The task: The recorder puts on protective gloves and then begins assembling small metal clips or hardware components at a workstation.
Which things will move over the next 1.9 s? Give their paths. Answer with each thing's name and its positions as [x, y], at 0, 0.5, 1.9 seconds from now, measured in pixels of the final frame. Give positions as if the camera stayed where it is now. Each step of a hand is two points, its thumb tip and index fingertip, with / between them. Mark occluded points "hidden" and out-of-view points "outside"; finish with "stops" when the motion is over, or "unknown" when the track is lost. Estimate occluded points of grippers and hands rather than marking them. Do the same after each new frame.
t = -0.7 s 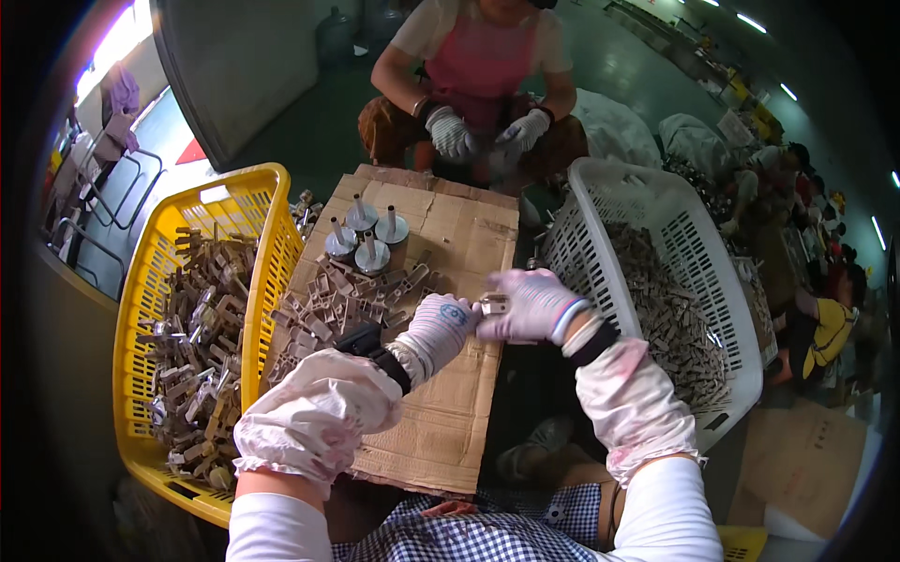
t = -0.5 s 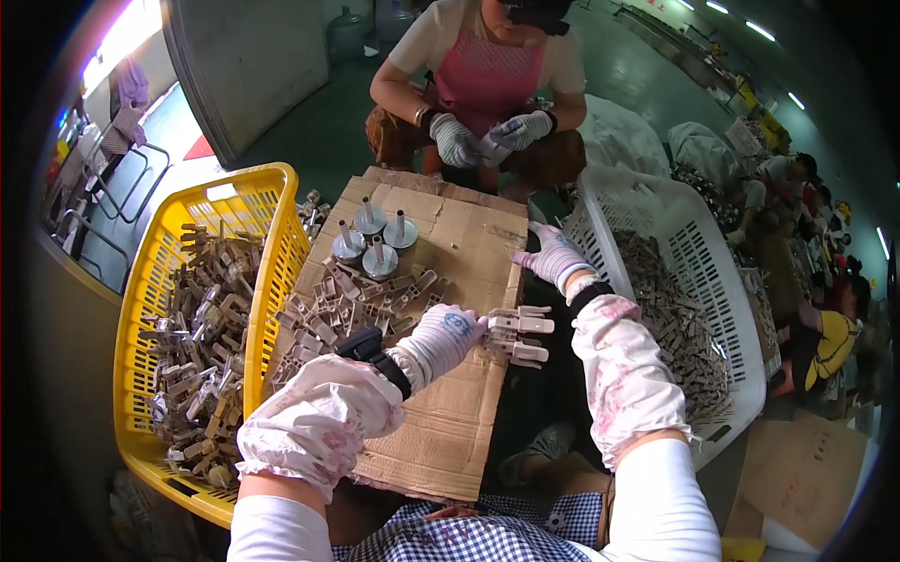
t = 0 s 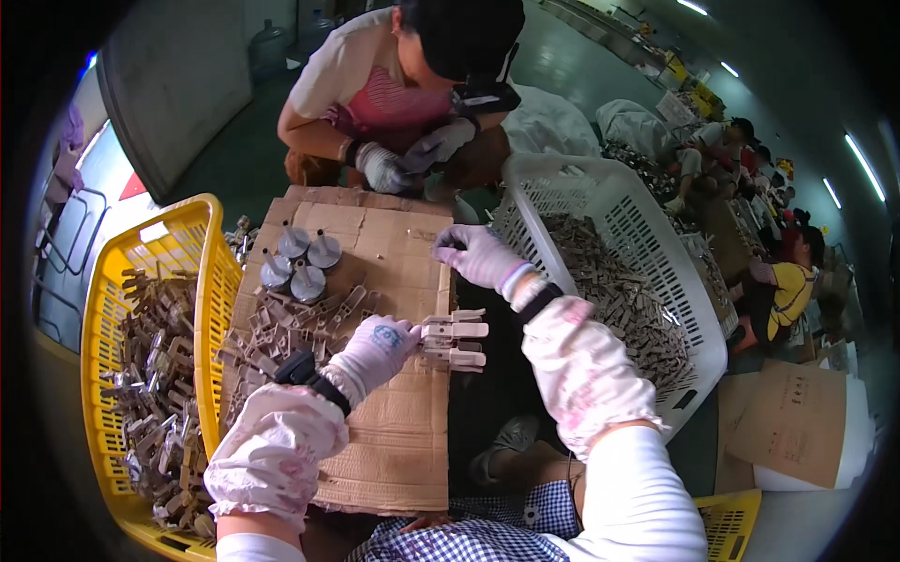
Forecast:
bunch of metal clips: [453, 340] [457, 337] [507, 519]
left hand: [415, 348]/[409, 338] [426, 354]/[425, 344] [476, 512]/[461, 484]
right hand: [438, 258]/[441, 255] [452, 382]/[455, 378] outside/[534, 556]

